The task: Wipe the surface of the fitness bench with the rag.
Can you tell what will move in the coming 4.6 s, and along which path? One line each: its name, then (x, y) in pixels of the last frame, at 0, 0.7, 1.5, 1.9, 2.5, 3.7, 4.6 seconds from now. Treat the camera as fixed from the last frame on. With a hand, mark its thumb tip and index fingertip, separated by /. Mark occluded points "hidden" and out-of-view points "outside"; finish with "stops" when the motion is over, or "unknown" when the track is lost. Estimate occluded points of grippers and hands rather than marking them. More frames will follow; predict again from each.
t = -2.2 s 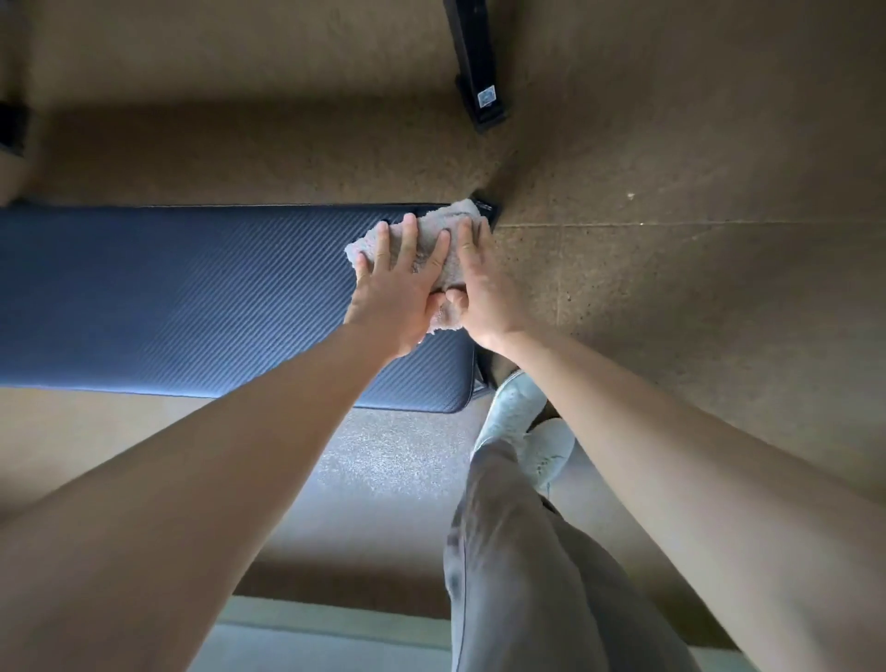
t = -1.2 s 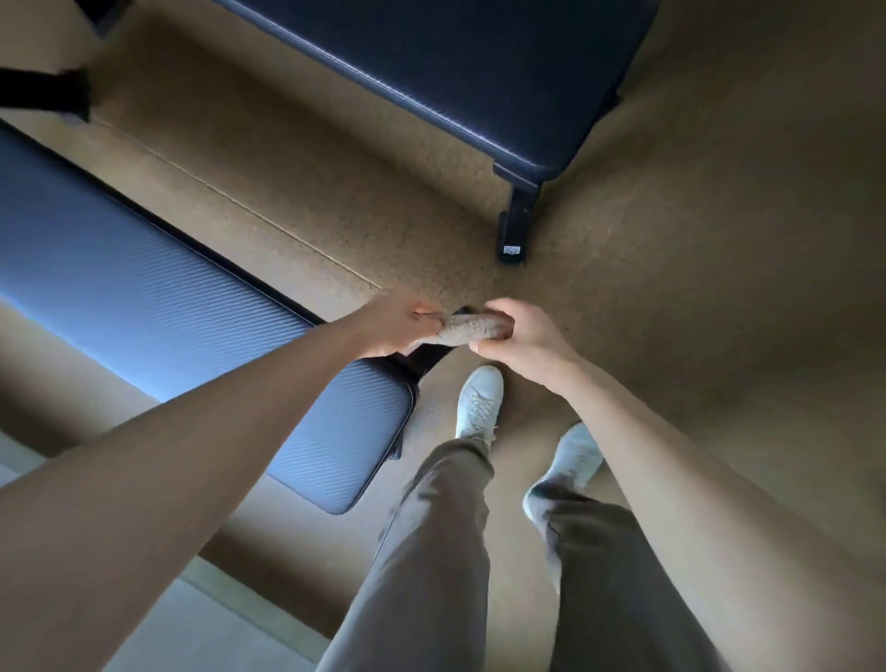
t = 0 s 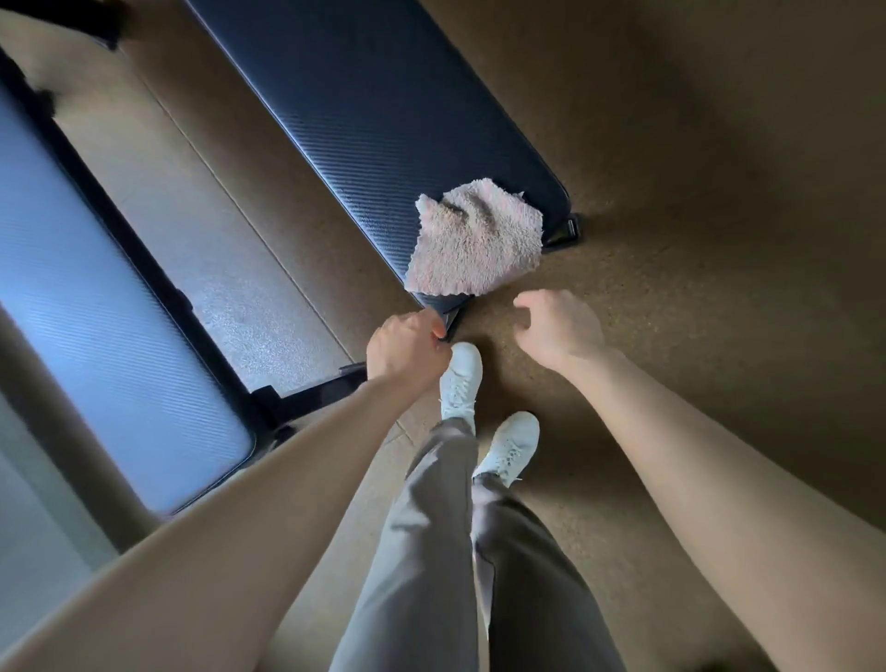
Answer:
pinkish-gray cleaning rag: (475, 242) (437, 168) (443, 128) (503, 179) (360, 174) (333, 147) (426, 89)
left hand: (436, 341)/(441, 333) (436, 193)/(410, 148) (465, 162)/(418, 146) (543, 207)/(490, 206) (379, 215)/(340, 224) (360, 173)/(318, 191) (479, 89)/(433, 122)
right hand: (519, 322)/(518, 294) (452, 206)/(454, 157) (480, 159)/(452, 114) (547, 193)/(512, 166) (384, 192)/(340, 175) (347, 169)/(309, 155) (463, 87)/(410, 78)

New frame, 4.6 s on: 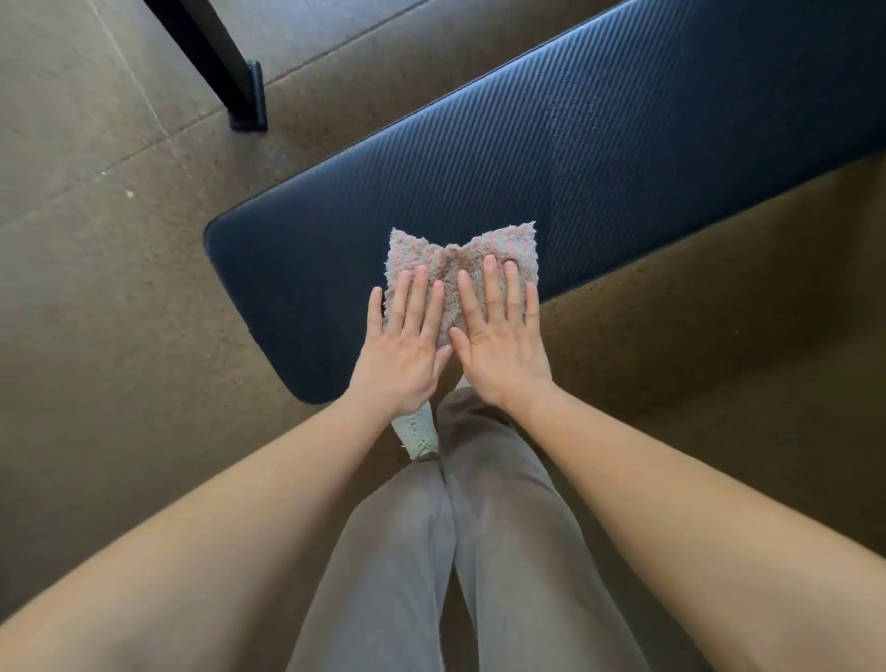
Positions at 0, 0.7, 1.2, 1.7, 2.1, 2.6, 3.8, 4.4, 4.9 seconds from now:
pinkish-gray cleaning rag: (458, 284) (468, 229) (567, 62) (564, 138) (560, 248) (574, 170) (625, 197) (701, 46) outside
left hand: (448, 339)/(430, 281) (462, 264)/(438, 210) (546, 68)/(515, 18) (554, 193)/(526, 138) (545, 308)/(527, 256) (577, 199)/(573, 151) (615, 250)/(610, 209) (686, 84)/(673, 23) (714, 32)/outside
right hand: (455, 324)/(478, 267) (480, 260)/(488, 203) (564, 59)/outside (573, 181)/(585, 115) (582, 305)/(586, 241) (591, 204)/(604, 148) (659, 262)/(654, 213) (697, 75)/outside (734, 19)/outside

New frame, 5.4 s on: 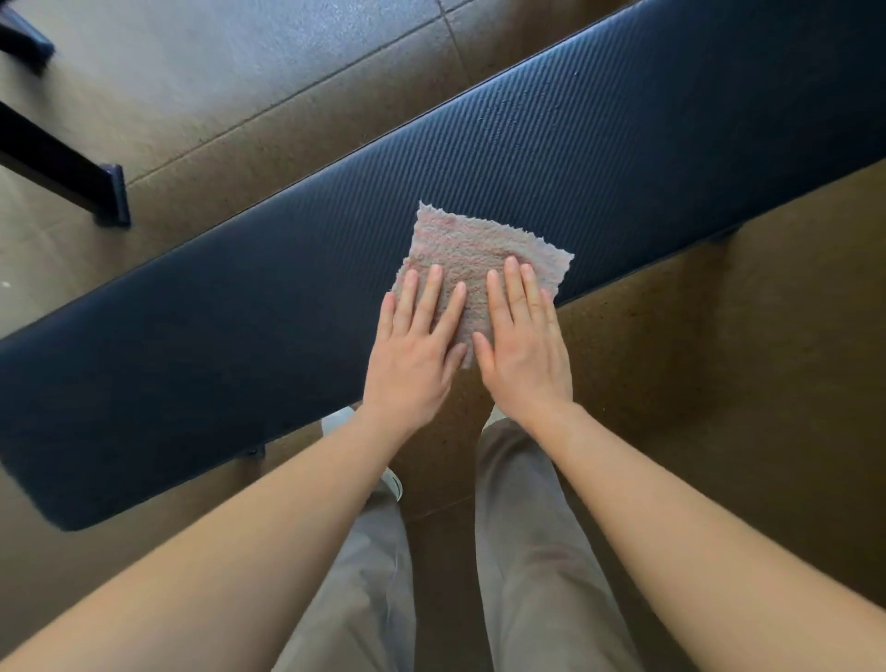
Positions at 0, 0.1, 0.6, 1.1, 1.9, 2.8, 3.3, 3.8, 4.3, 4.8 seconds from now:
pinkish-gray cleaning rag: (478, 277) (484, 290) (521, 190) (556, 94) (605, 212) (682, 64) (734, 164) (788, 11) outside (871, 118)
left hand: (460, 342)/(454, 287) (465, 355)/(463, 300) (498, 220)/(491, 169) (530, 139)/(517, 72) (587, 255)/(577, 200) (658, 114)/(651, 43) (716, 231)/(713, 172) (774, 39)/outside (802, 29)/outside (838, 179)/(854, 121)
right hand: (482, 331)/(504, 270) (486, 348)/(510, 290) (518, 207)/(553, 148) (550, 115)/(579, 40) (589, 263)/(631, 200) (669, 117)/(711, 37) (745, 244)/(767, 172) (783, 46)/outside (828, 35)/outside (868, 169)/outside

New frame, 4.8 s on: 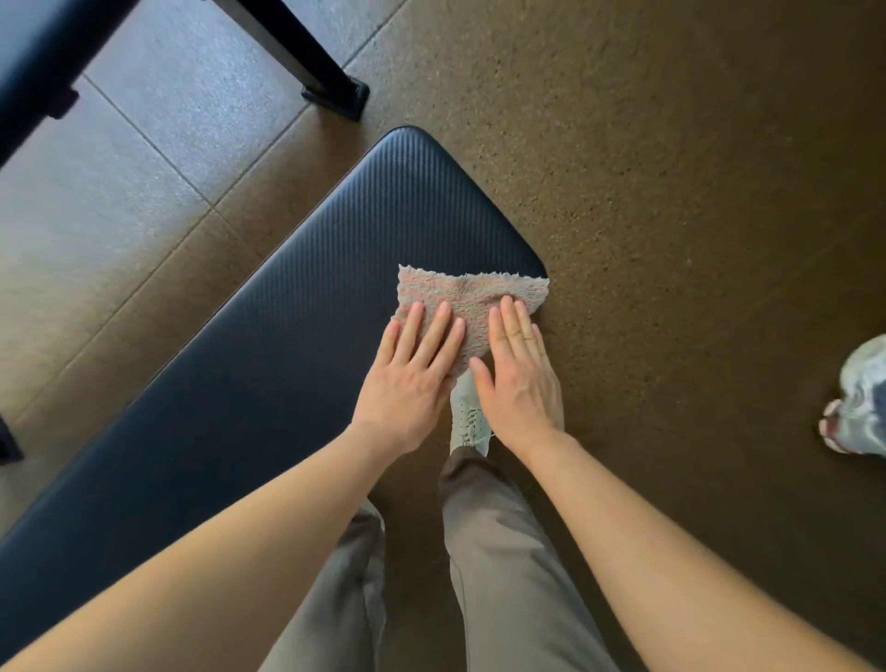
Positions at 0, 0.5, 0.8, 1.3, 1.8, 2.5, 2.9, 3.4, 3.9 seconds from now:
pinkish-gray cleaning rag: (467, 314) (461, 210) (449, 202) (470, 223) (524, 271) (445, 188) (394, 163) (315, 237) (202, 353)
left hand: (456, 374)/(454, 321) (458, 215)/(464, 158) (447, 165)/(442, 144) (484, 164)/(446, 176) (548, 239)/(508, 231) (460, 154)/(436, 140) (378, 147)/(382, 152) (295, 229)/(299, 249) (177, 349)/(199, 345)
right hand: (479, 357)/(502, 305) (467, 212)/(487, 189) (454, 170)/(453, 185) (478, 210)/(492, 234) (540, 281)/(548, 296) (422, 182)/(442, 171) (375, 174)/(389, 148) (300, 244)/(327, 216) (189, 363)/(223, 331)

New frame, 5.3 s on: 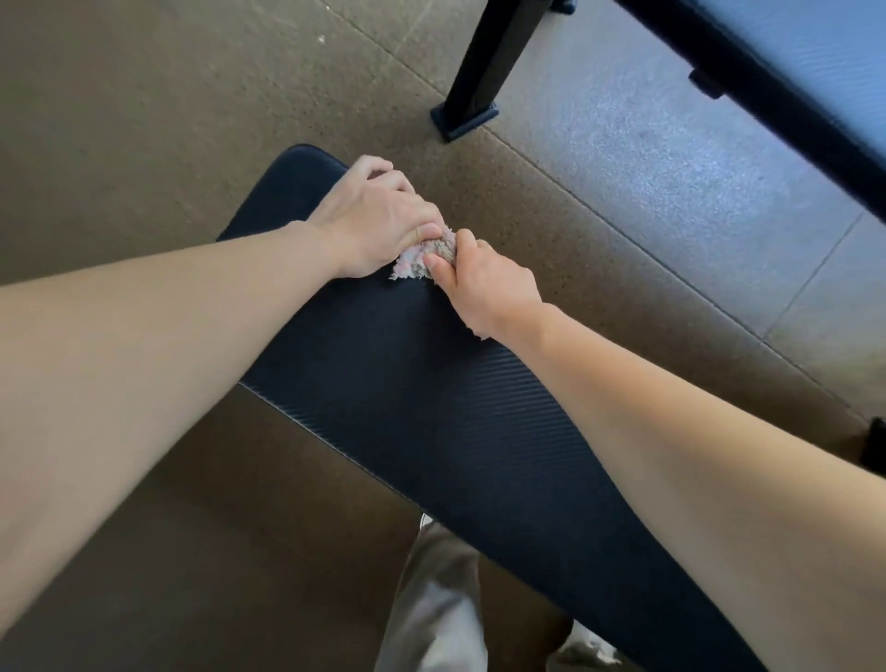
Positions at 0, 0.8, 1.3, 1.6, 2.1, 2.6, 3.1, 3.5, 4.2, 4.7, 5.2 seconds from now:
pinkish-gray cleaning rag: (429, 255) (259, 196) (235, 227) (236, 232) (196, 362) (230, 355) (261, 375) (277, 384) (488, 529) (631, 633) outside
left hand: (436, 220)/(432, 231) (243, 171)/(248, 197) (192, 223)/(210, 228) (188, 222)/(211, 234) (169, 370)/(188, 374) (199, 401)/(218, 389) (231, 376)/(242, 376) (255, 384)/(253, 385) (487, 537)/(477, 530) (625, 628)/(605, 620) outside
right hand: (430, 254)/(458, 262) (260, 181)/(288, 168) (220, 214)/(259, 208) (225, 216)/(264, 210) (194, 370)/(195, 345) (279, 430)/(260, 403) (256, 398)/(256, 412) (297, 402)/(291, 413) (499, 571)/(496, 548) outside/(653, 668) outside

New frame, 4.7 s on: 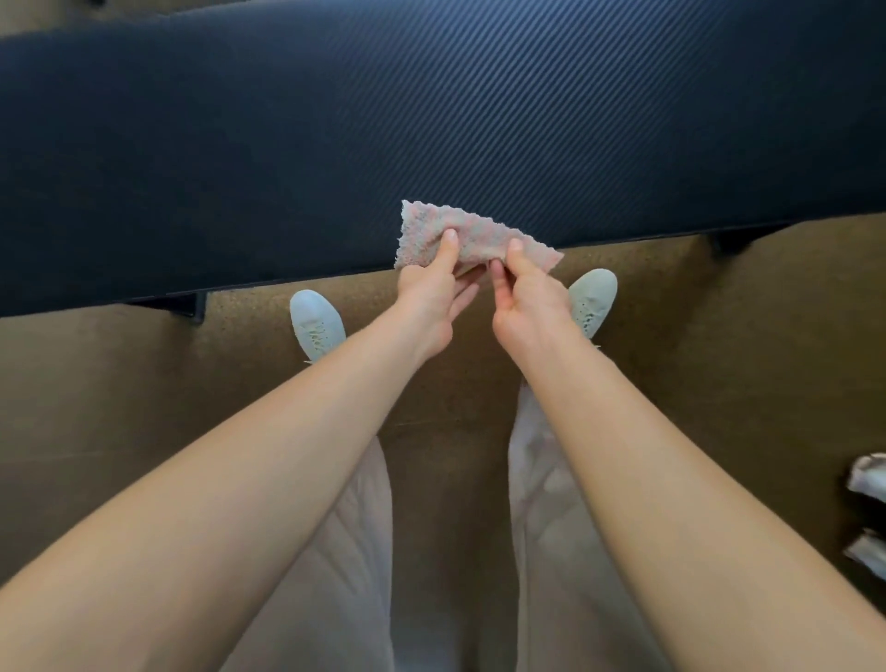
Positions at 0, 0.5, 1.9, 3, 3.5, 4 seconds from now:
pinkish-gray cleaning rag: (468, 240) (595, 229) outside outside outside outside
left hand: (456, 238)/(458, 253) (573, 261)/(564, 261) (860, 222)/outside outside outside outside
right hand: (506, 250)/(509, 252) (602, 253)/(612, 248) outside outside outside outside

